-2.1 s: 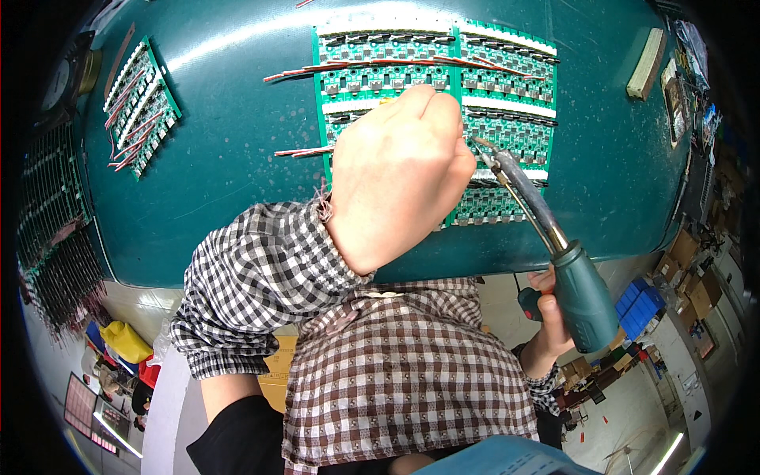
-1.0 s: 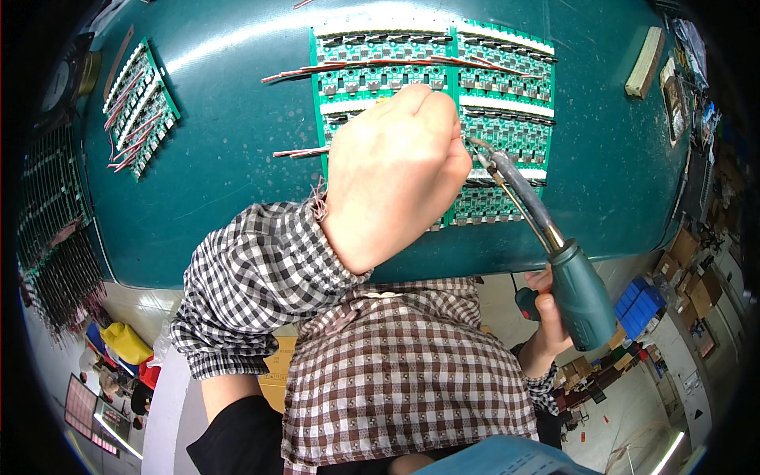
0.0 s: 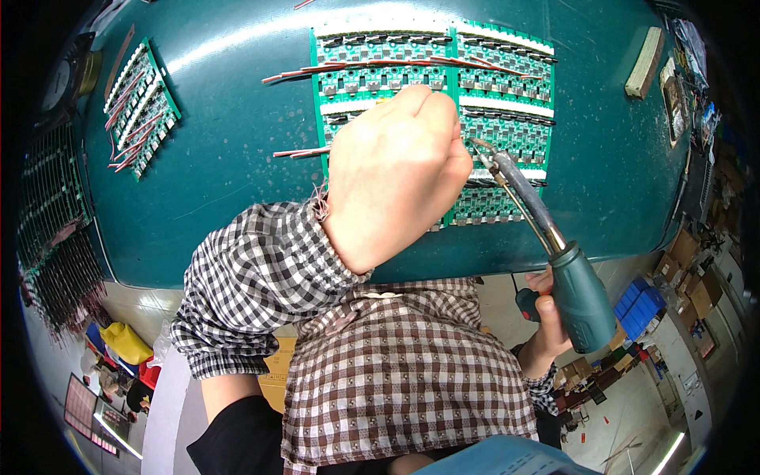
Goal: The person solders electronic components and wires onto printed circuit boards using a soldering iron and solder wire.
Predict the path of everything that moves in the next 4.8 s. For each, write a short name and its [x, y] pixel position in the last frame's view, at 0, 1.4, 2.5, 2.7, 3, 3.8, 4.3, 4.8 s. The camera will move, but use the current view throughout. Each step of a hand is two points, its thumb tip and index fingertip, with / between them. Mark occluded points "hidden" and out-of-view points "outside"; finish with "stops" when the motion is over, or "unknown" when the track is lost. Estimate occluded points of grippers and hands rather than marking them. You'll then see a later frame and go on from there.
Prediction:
green soldering gun with orange trigger: [570, 265] [612, 238] [606, 244] [606, 245] [604, 247] [581, 254] [575, 254] [571, 253]
left hand: [440, 138]/[442, 135] [400, 57]/[404, 43] [447, 139]/[459, 134] [447, 132]/[452, 126] [453, 135]/[455, 130] [456, 137]/[451, 128] unknown
right hand: [521, 302]/[546, 266] [596, 270]/[590, 229] [588, 278]/[590, 232] [587, 280]/[589, 236] [585, 282]/[580, 244] [549, 287]/[561, 259] [549, 286]/[563, 250] [536, 285]/[556, 250]

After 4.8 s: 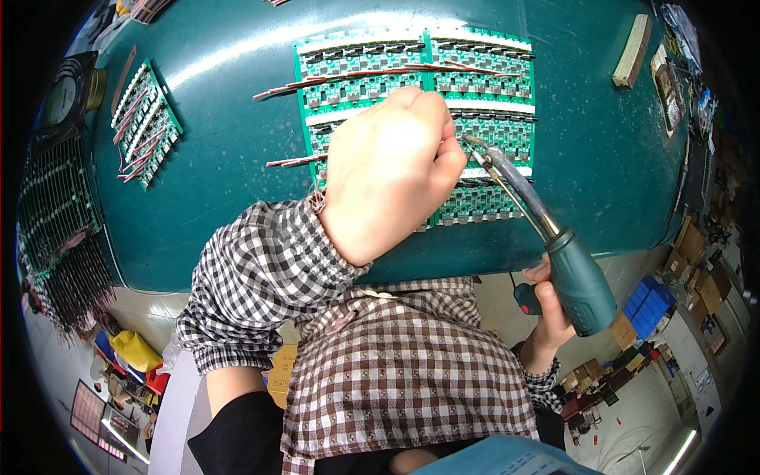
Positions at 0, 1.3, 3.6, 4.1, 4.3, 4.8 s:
green soldering gun with orange trigger: [566, 252] [692, 207] [575, 259] stops
right hand: [532, 285]/[552, 250] [693, 210]/[694, 208] [543, 301]/[552, 261] [531, 297]/[549, 255] [536, 294]/[549, 252] [538, 297]/[552, 259]

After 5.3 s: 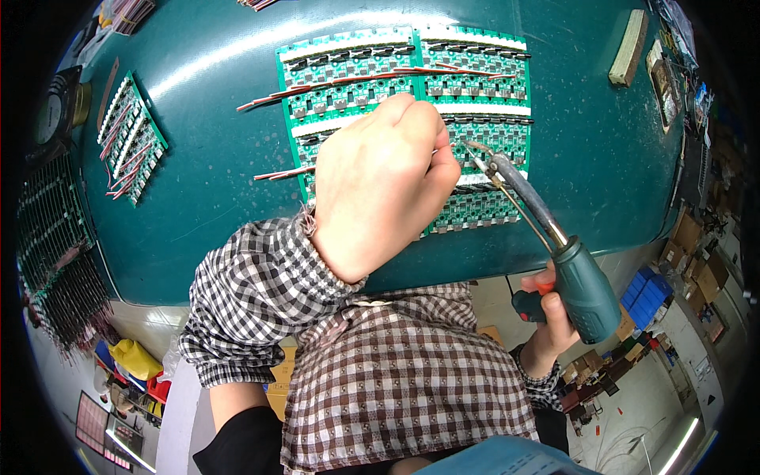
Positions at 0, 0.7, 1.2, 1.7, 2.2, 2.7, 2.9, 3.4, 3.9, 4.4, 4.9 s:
right hand: [539, 300]/[555, 263] [533, 297]/[563, 254] [526, 299]/[559, 254] [523, 298]/[561, 254] [525, 297]/[564, 254] [527, 298]/[563, 254] [531, 299]/[563, 254] [534, 300]/[562, 253] [527, 299]/[556, 258] stops

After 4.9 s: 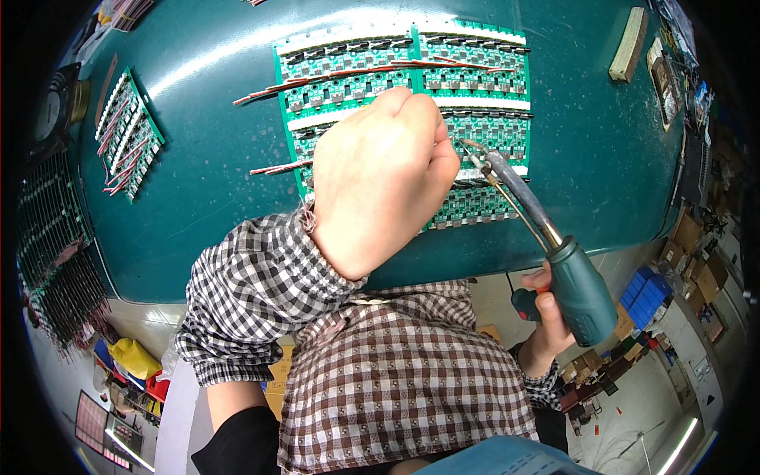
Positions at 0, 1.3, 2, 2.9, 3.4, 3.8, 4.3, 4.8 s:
green soldering gun with orange trigger: [568, 259] [623, 211] [627, 215] [623, 236] [597, 253] [580, 255] stops
small bunch of red, white and black wires: hidden outside [257, 18] hidden hidden hidden hidden hidden
right hand: [526, 298]/[558, 255] [621, 232]/[599, 205] [625, 240]/[603, 212] [615, 270]/[598, 231] [575, 290]/[574, 256] [555, 291]/[563, 254] [543, 291]/[566, 252] [527, 295]/[577, 250]

